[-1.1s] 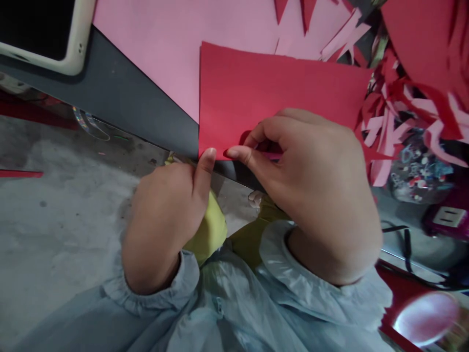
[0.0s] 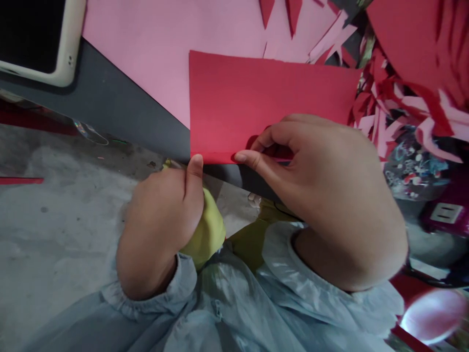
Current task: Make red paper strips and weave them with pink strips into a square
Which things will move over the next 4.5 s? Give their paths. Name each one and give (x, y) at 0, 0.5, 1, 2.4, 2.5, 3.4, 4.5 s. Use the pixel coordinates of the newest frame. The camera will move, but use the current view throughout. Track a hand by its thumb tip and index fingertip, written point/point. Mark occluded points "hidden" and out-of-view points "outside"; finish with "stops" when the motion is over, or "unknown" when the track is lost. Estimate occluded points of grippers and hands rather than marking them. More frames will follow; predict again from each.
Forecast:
red rectangular paper sheet: (271, 103) (273, 103) (275, 105) (276, 101) (274, 102) (284, 110) (282, 107)
left hand: (199, 158)/(191, 209) (199, 158)/(195, 203) (226, 167)/(203, 208) (232, 208)/(227, 162) (233, 205)/(228, 161) (240, 197)/(222, 152) (222, 199)/(220, 154)
right hand: (242, 152)/(249, 161) (241, 150)/(248, 160) (242, 151)/(246, 161) (245, 148)/(247, 153) (248, 148)/(252, 153) (278, 207)/(253, 172) (286, 206)/(265, 147)

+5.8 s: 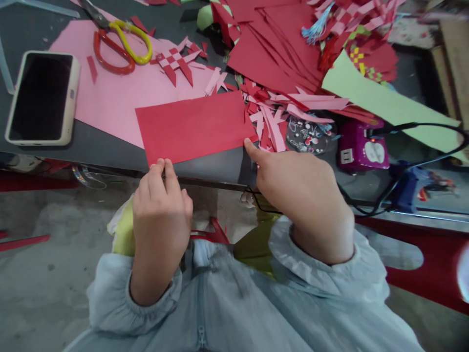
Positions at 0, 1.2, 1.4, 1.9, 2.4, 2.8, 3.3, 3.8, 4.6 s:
red rectangular paper sheet: (196, 127) (199, 125) (201, 127) (214, 137) (269, 57) (292, 28) (262, 74) (256, 79) (278, 83)
left hand: (181, 193)/(170, 162) (173, 189)/(172, 163) (134, 181)/(143, 173) (157, 169)/(167, 190) (208, 171)/(201, 169) (176, 140)/(212, 165) (231, 171)/(223, 183) (219, 173)/(215, 190) (217, 179)/(205, 191)
right hand: (271, 168)/(247, 141) (255, 138)/(255, 139) (262, 131)/(261, 133) (285, 143)/(288, 142) (239, 152)/(233, 148) (218, 152)/(227, 169) (216, 165)/(226, 172) (268, 120)/(267, 138) (377, 79)/(359, 105)

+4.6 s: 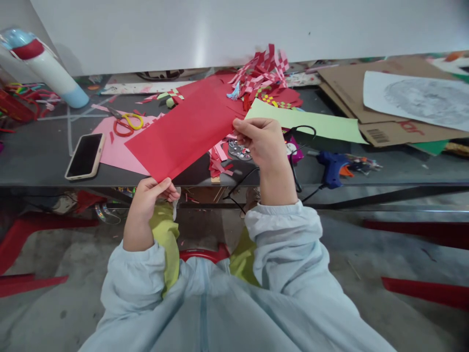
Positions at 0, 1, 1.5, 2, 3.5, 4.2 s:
red rectangular paper sheet: (187, 131) (178, 125) (181, 127) (184, 138) (181, 139) (185, 136)
left hand: (174, 180)/(172, 191) (161, 169)/(163, 174) (167, 173)/(169, 175) (168, 176)/(163, 178) stops
right hand: (231, 121)/(237, 131) (227, 129)/(231, 132) (226, 126)/(232, 127) (227, 127)/(232, 126) (197, 146)/(203, 146) (203, 141)/(210, 144)

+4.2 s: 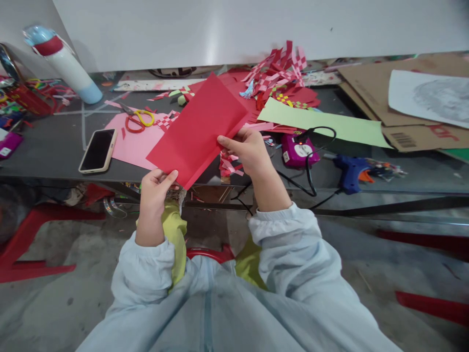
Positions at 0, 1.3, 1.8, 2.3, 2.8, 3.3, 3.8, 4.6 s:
red rectangular paper sheet: (198, 132) (184, 126) (186, 130) (188, 130) (192, 130) (193, 124) (192, 130) (182, 104)
left hand: (180, 171)/(175, 174) (189, 174)/(187, 176) (190, 173)/(188, 177) (188, 174)/(186, 179) (186, 176)/(184, 181) (178, 168)/(172, 178) (159, 162)/(157, 169) (134, 122)/(132, 132)
right hand: (215, 138)/(222, 141) (201, 151)/(206, 156) (182, 173)/(192, 175) (204, 149)/(212, 157) (234, 131)/(241, 139) (242, 132)/(248, 135) (231, 156)/(243, 158) (226, 135)/(229, 138)

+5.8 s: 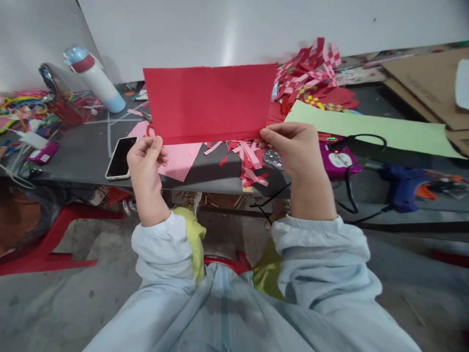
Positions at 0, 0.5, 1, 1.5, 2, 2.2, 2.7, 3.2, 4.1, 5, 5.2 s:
red rectangular paper sheet: (210, 104) (189, 110) (184, 88) (201, 88) (199, 88) (201, 91) (197, 111) (217, 144) (209, 147) (106, 120) (86, 137)
left hand: (164, 133)/(160, 145) (189, 136)/(184, 151) (198, 141)/(192, 154) (205, 143)/(195, 153) (199, 142)/(194, 153) (198, 142)/(192, 156) (185, 135)/(181, 154) (170, 132)/(169, 150) (154, 132)/(158, 151) (145, 163)/(146, 169) (126, 165)/(132, 169)
right hand: (258, 131)/(259, 136) (229, 140)/(235, 140) (208, 157)/(212, 157) (206, 160)/(207, 170) (202, 164)/(205, 171) (202, 168)/(206, 169) (215, 180)/(221, 183) (233, 199)/(239, 199) (226, 202)/(237, 205) (156, 173)/(166, 176) (144, 168)/(153, 173)

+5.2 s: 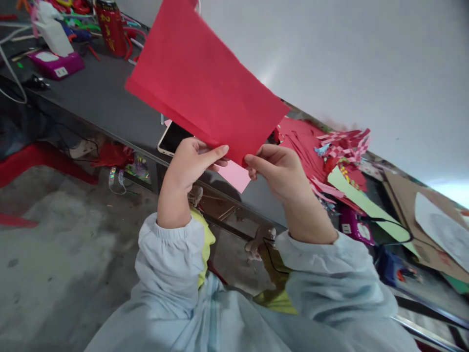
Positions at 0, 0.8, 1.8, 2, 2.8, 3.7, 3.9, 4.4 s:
red rectangular paper sheet: (202, 83) (249, 111) (290, 154) (303, 167) (311, 186) (313, 185) (327, 204) (358, 224)
left hand: (236, 147)/(226, 152) (216, 129)/(206, 139) (296, 169)/(275, 180) (323, 177)/(300, 186) (321, 158)/(300, 151) (312, 151)/(300, 151) (339, 178)/(316, 174) (365, 195)/(353, 195)
right hand: (243, 159)/(248, 169) (292, 165)/(290, 166) (277, 173)/(281, 151) (293, 179)/(294, 160) (321, 187)/(312, 178) (349, 196)/(339, 187) (349, 201)/(332, 194) (358, 203)/(339, 196)

